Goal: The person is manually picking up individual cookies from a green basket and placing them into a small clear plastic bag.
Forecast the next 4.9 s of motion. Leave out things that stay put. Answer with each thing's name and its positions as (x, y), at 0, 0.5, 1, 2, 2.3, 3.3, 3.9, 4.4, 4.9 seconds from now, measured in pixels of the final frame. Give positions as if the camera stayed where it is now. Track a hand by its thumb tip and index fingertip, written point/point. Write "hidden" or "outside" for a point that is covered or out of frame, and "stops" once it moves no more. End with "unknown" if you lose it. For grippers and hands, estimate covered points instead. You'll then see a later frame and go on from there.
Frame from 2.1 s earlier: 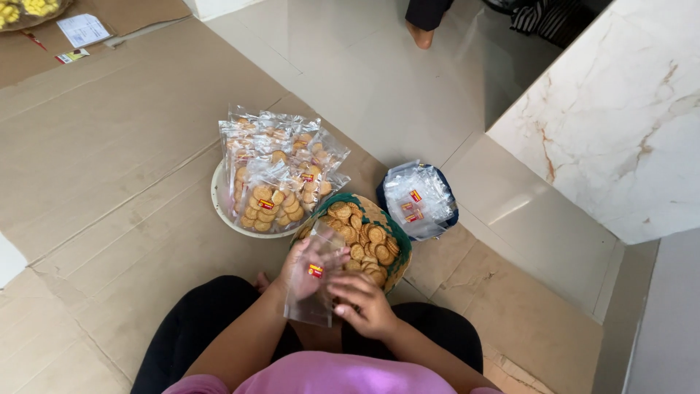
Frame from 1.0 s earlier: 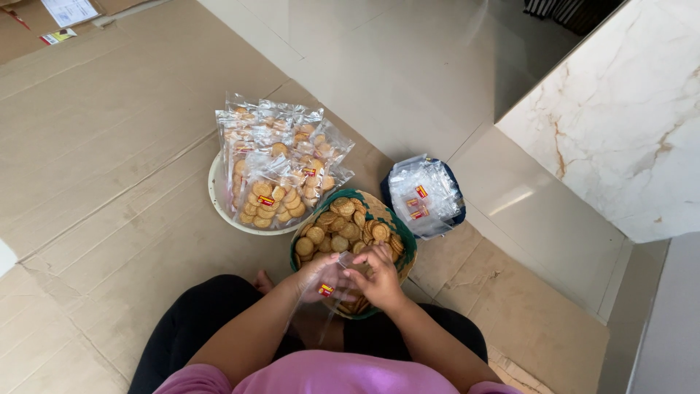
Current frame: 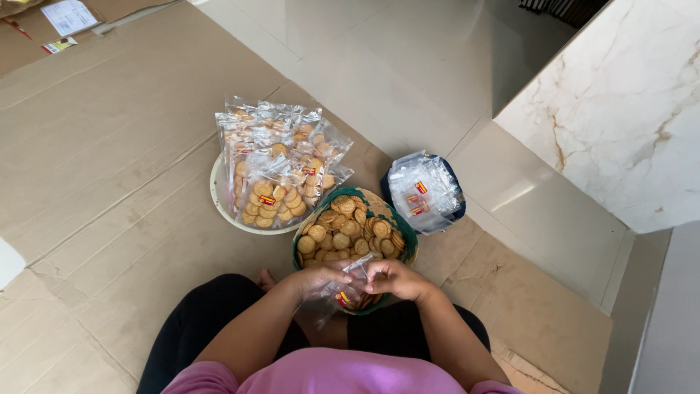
clear plastic bag with red and yellow label: (341, 292) (349, 285) (336, 287) (329, 255) stops
left hand: (352, 282)/(366, 269) (355, 276)/(362, 270) (342, 249)/(355, 265) (314, 227)/(340, 239) stops
right hand: (366, 292)/(372, 286) (370, 281)/(376, 278) (334, 278)/(314, 240) (351, 287)/(351, 264) (355, 288)/(358, 272) (354, 269)/(354, 258) (363, 257)/(362, 251) stops

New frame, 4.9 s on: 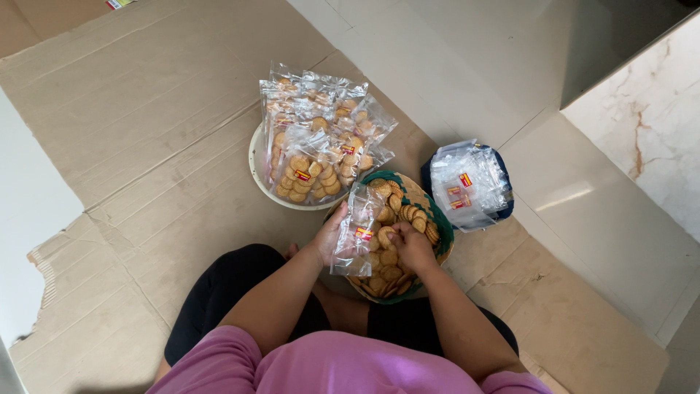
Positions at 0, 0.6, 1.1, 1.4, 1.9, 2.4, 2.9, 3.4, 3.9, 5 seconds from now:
clear plastic bag with red and yellow label: (357, 230) (357, 230) (359, 233) (361, 236) (367, 243) (366, 247) (382, 217) (379, 189) (368, 182) (372, 184)
round golden cookie: (387, 235) (394, 237) (429, 205) (437, 199) (437, 184) (398, 213) (370, 232) (360, 210) (351, 206) (355, 206)
left hand: (343, 198)/(368, 215) (343, 199)/(368, 216) (347, 204)/(373, 218) (349, 206)/(374, 219) (356, 212)/(381, 225) (358, 213)/(387, 231) (342, 197)/(380, 217) (360, 219)/(366, 217) (358, 215)/(352, 210) (360, 215)/(356, 212)
right hand: (391, 236)/(394, 231) (394, 239)/(397, 228) (436, 208)/(439, 207) (447, 202)/(448, 199) (444, 187)/(449, 181) (400, 216)/(405, 204) (407, 213)/(415, 206) (501, 117)/(543, 61) (473, 152)/(485, 116) (386, 269)/(386, 256)

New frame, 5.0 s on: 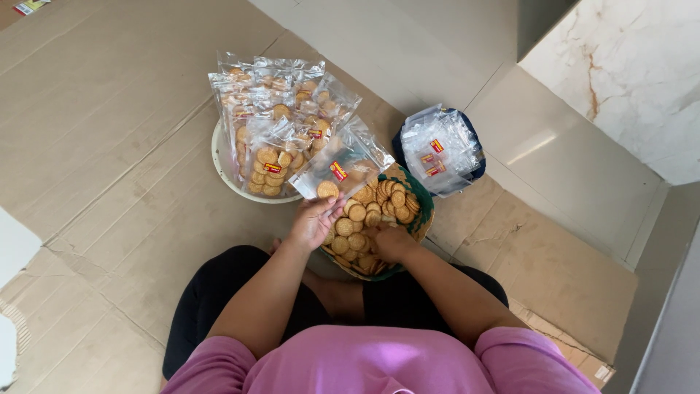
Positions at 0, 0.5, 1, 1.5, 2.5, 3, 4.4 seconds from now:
clear plastic bag with red and yellow label: (342, 165) (347, 169) (361, 182) (363, 189) (368, 202) (367, 202) (360, 191)
round golden cookie: (328, 190) (331, 193) (340, 202) (343, 202) (346, 200) (343, 198) (332, 187)
round golden cookie: hidden (386, 210) (413, 162) (397, 189) (373, 210) (365, 212) (353, 197)
left hand: (336, 199)/(331, 196) (338, 202)/(332, 197) (347, 212)/(342, 203) (349, 212)/(345, 201) (349, 211)/(349, 208) (348, 208)/(348, 207) (336, 194)/(335, 194)
right hand: (371, 247)/(369, 234) (394, 209)/(396, 196) (421, 164)/(429, 159) (405, 179)/(405, 171) (381, 217)/(377, 198) (382, 219)/(374, 201) (362, 201)/(362, 187)

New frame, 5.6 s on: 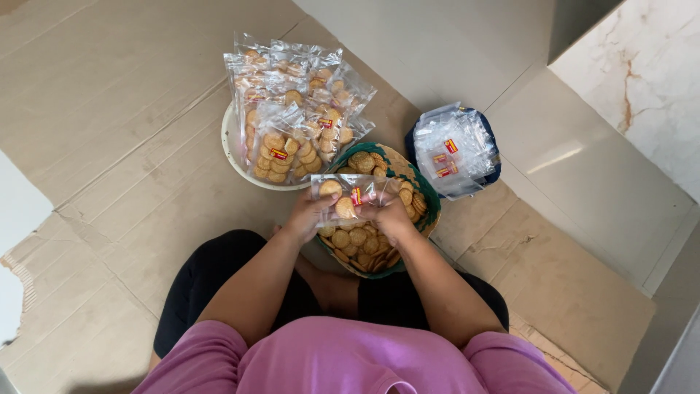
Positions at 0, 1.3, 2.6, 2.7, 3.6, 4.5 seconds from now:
clear plastic bag with red and yellow label: (355, 199) (355, 196) (354, 204) (356, 201) (343, 187) (343, 189)
round golden cookie: (330, 190) (322, 189) (327, 198) (325, 196) (309, 184) (310, 183)
round golden cookie: (347, 208) (338, 206) (333, 218) (331, 216) (314, 204) (311, 202)
left hand: (339, 195)/(331, 189) (324, 180)/(333, 180) (347, 209)/(340, 192) (344, 208)/(337, 194) (325, 191)/(317, 185) (321, 190)/(316, 180)
right hand: (353, 211)/(360, 200) (357, 212)/(360, 197) (363, 207)/(362, 203) (370, 203)/(373, 204) (378, 198)/(379, 179) (362, 212)/(366, 208)

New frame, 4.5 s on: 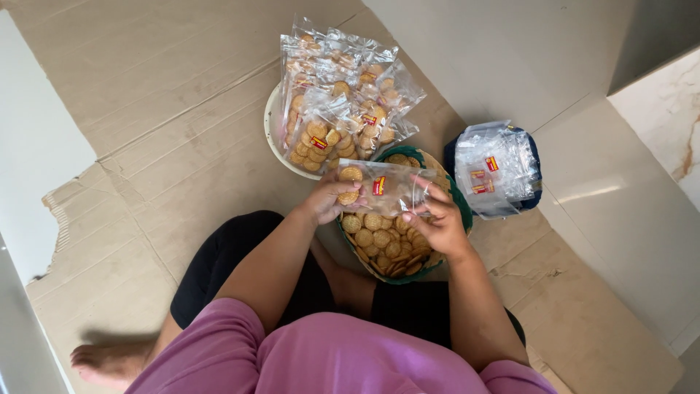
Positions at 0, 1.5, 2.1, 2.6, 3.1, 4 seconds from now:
clear plastic bag with red and yellow label: (384, 187) (376, 171) (376, 171) (376, 176) (377, 180) (380, 183)
round golden cookie: hidden hidden hidden (448, 177) (432, 180) (419, 175)
left hand: (361, 184)/(356, 174) (355, 177)/(348, 163) (355, 176)/(347, 162) (358, 179)/(350, 165) (357, 182)/(352, 164) (357, 184)/(356, 166)
right hand: (403, 213)/(407, 210) (414, 210)/(432, 190) (420, 214)/(423, 201) (454, 182)/(463, 173) (438, 182)/(444, 175) (424, 191)/(434, 181)

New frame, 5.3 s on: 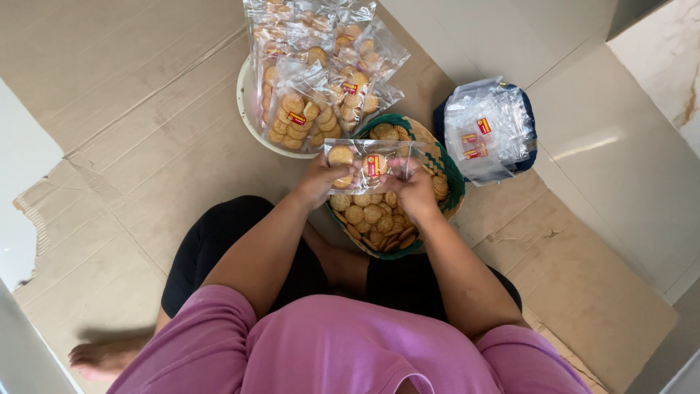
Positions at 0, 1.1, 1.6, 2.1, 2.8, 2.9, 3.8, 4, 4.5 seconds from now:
clear plastic bag with red and yellow label: (373, 166) (375, 168) (375, 167) (365, 150) (352, 133) (352, 134) (352, 137) (354, 140) (357, 148)
round golden cookie: (340, 158) (341, 158) (339, 156) (327, 145) (312, 137) (311, 137) (312, 139) (314, 140) (319, 144)
round golden cookie: (341, 178) (345, 180) (344, 179) (333, 167) (323, 158) (323, 158) (324, 160) (324, 162) (326, 167)
round golden cookie: (375, 165) (363, 158) (359, 157) (345, 144) (329, 131) (329, 131) (330, 134) (332, 136) (338, 142)
left hand: (354, 169)/(352, 151) (357, 174)/(351, 162) (355, 162)/(350, 160) (343, 146)/(340, 150) (325, 136)/(325, 140) (326, 137)/(325, 139) (328, 138)/(325, 138) (330, 140)/(326, 142) (336, 145)/(331, 145)
right hand: (380, 177)/(390, 160) (381, 181)/(381, 160) (393, 180)/(389, 166) (402, 168)/(402, 165) (368, 187)/(382, 172) (372, 187)/(375, 158) (387, 170)/(388, 157) (415, 153)/(426, 142) (424, 143)/(435, 136)

